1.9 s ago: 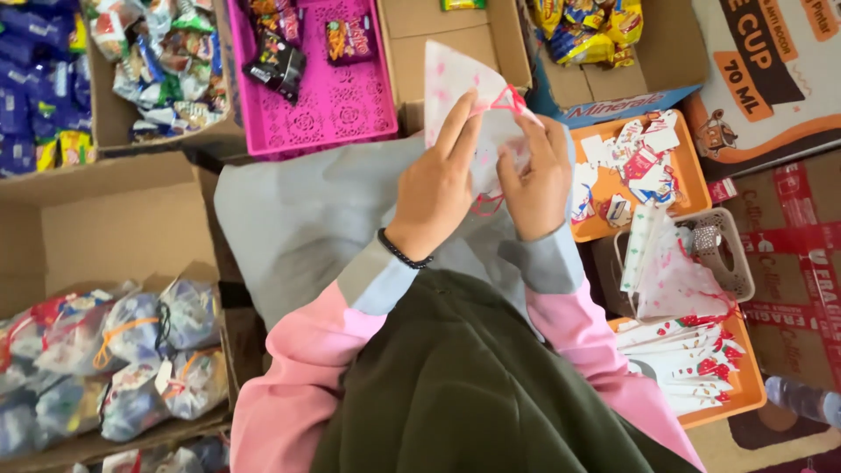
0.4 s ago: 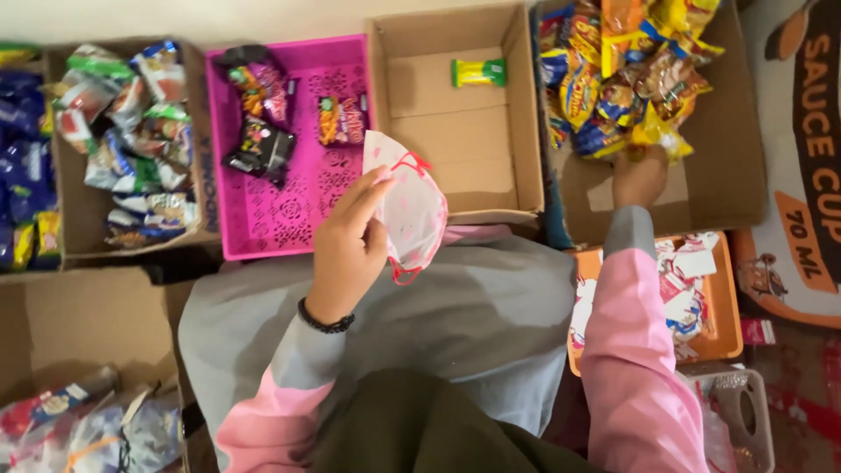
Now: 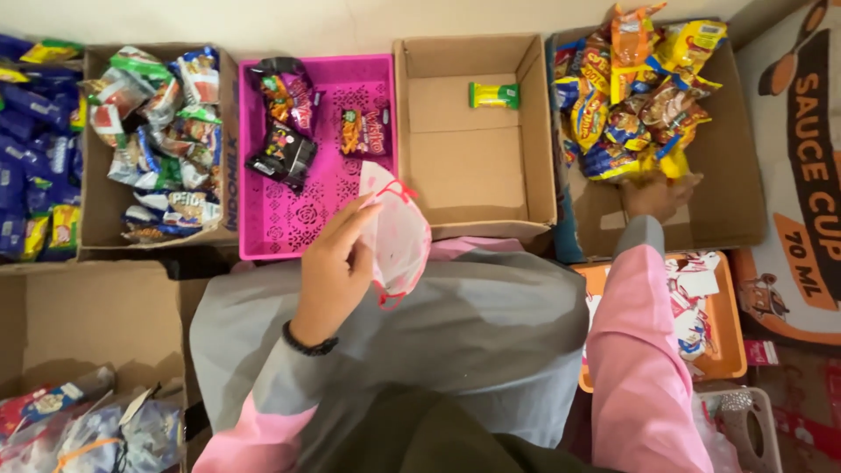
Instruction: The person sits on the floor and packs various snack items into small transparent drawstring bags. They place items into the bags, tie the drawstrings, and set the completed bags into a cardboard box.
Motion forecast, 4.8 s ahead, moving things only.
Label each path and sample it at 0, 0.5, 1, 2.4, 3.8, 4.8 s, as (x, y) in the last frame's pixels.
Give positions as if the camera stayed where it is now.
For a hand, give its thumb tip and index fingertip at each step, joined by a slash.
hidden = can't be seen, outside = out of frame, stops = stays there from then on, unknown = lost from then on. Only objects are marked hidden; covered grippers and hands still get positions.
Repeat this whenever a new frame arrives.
translucent bag with red drawstring: (396, 234) (407, 227) (404, 255) (419, 266) (308, 234) (265, 209)
yellow Migelas noodle packet: (661, 166) (642, 167) (536, 261) (386, 254) (305, 235) hidden
left hand: (352, 243)/(378, 207) (372, 233)/(394, 205) (383, 271)/(391, 218) (402, 304)/(339, 239) (282, 236)/(283, 207) (267, 212)/(257, 203)
right hand: (622, 174)/(648, 173) (626, 178)/(657, 179) (552, 300)/(557, 232) (425, 284)/(416, 272) (327, 228)/(327, 207) (352, 153)/(372, 142)

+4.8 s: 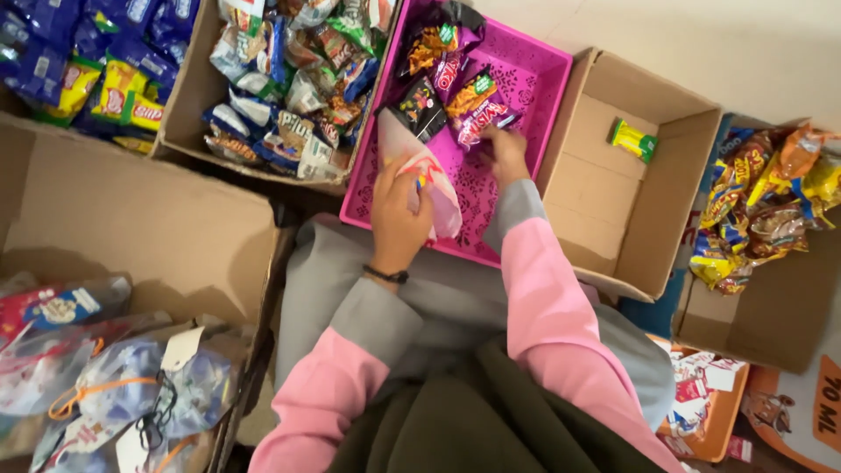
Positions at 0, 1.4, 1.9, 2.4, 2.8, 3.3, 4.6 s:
translucent bag with red drawstring: (426, 181) (518, 365) (510, 358) (542, 375) (576, 412) (577, 395) (509, 368)
purple snack packet: (480, 109) (594, 403) (520, 376) (543, 396) (579, 420) (567, 404) (515, 390)
left hand: (424, 184)/(421, 172) (569, 408)/(621, 406) (594, 450)/(630, 433) (566, 449)/(628, 458) (549, 444)/(494, 323) (564, 413)/(518, 308) (489, 372)/(485, 354)
right hand: (476, 130)/(494, 124) (580, 380)/(578, 389) (545, 402)/(545, 375) (508, 389)/(502, 366) (566, 402)/(556, 378) (572, 432)/(586, 413) (578, 392)/(573, 380)

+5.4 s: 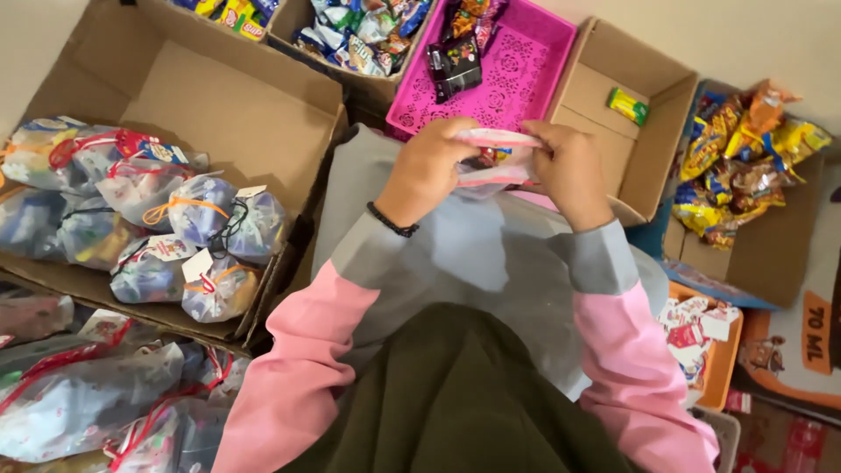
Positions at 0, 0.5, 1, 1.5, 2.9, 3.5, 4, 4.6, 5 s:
translucent bag with red drawstring: (495, 158) (389, 97) (316, 36) (336, 36) (479, 181) (441, 196) (454, 164) (480, 157) (477, 125)
white and brown snack packet: hidden hidden outside outside hidden (427, 202) (444, 179) (461, 156) (463, 120)
left hand: (453, 152)/(479, 149) (356, 94)/(381, 67) (275, 48)/(295, 14) (308, 54)/(313, 0) (418, 217)/(470, 164) (399, 203)/(439, 147) (495, 266)/(471, 209) (473, 186)/(469, 173) (295, 21)/(292, 11)
right hand: (540, 146)/(523, 125) (476, 68)/(470, 37) outside outside (436, 218)/(433, 208) (473, 212)/(465, 207) (496, 146)/(499, 176) (511, 117)/(507, 142) (536, 75)/(534, 109)

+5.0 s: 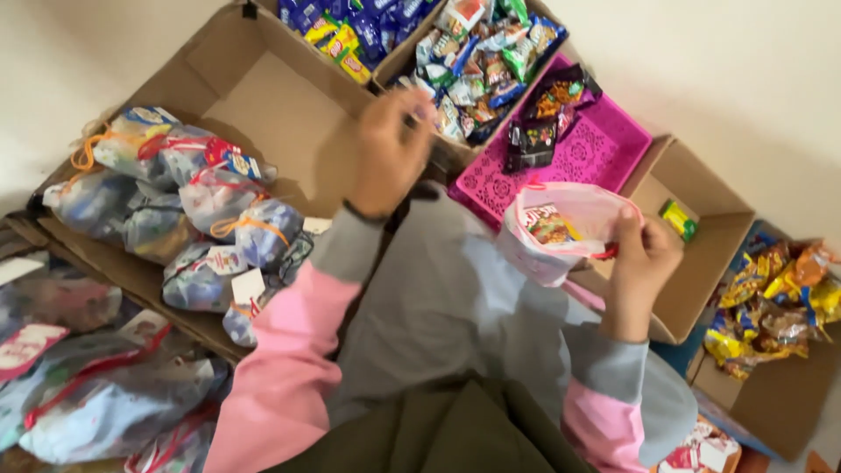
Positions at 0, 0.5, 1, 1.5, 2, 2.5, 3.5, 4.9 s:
translucent bag with red drawstring: (559, 234) (544, 184) (549, 191) (562, 248) (570, 390) (558, 383) (592, 385) (595, 406)
white and brown snack packet: (545, 225) (534, 179) (533, 186) (546, 239) hidden hidden hidden hidden
blue Goriorio cookie packet: hidden hidden hidden (510, 197) (574, 402) (549, 359) (597, 385) (592, 403)
left hand: (428, 112)/(428, 102) (387, 45)/(369, 53) (385, 40)/(374, 41) (503, 216)/(511, 181) (561, 383)/(574, 378) (537, 343)/(548, 344) (576, 428)/(606, 408) (564, 367)/(563, 368)
right hand: (631, 209)/(620, 239) (602, 185)/(588, 201) (595, 191)/(582, 208) (626, 250)/(615, 264) (598, 364)/(590, 371) (585, 368)/(582, 382) (631, 380)/(620, 383) (644, 423)/(630, 426)

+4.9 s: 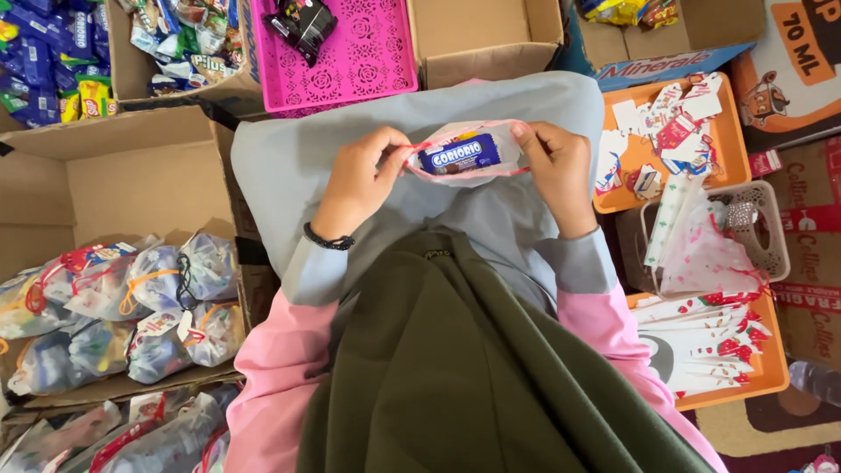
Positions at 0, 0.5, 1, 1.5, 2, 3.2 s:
translucent bag with red drawstring: (464, 155) (456, 153) (438, 154) (451, 135) (453, 129) (404, 167)
white paper gift tag: hidden hidden hidden hidden (583, 175) (499, 169)
left hand: (405, 150)/(407, 152) (327, 111)/(331, 107) (524, 156)/(531, 152) (516, 141)/(520, 139) (523, 133)/(526, 134) (499, 137)/(504, 130)
right hand: (517, 128)/(513, 142) (589, 106)/(557, 120) (561, 140)/(561, 137) (608, 168)/(615, 162) (597, 162)/(600, 160) (510, 134)/(508, 131)

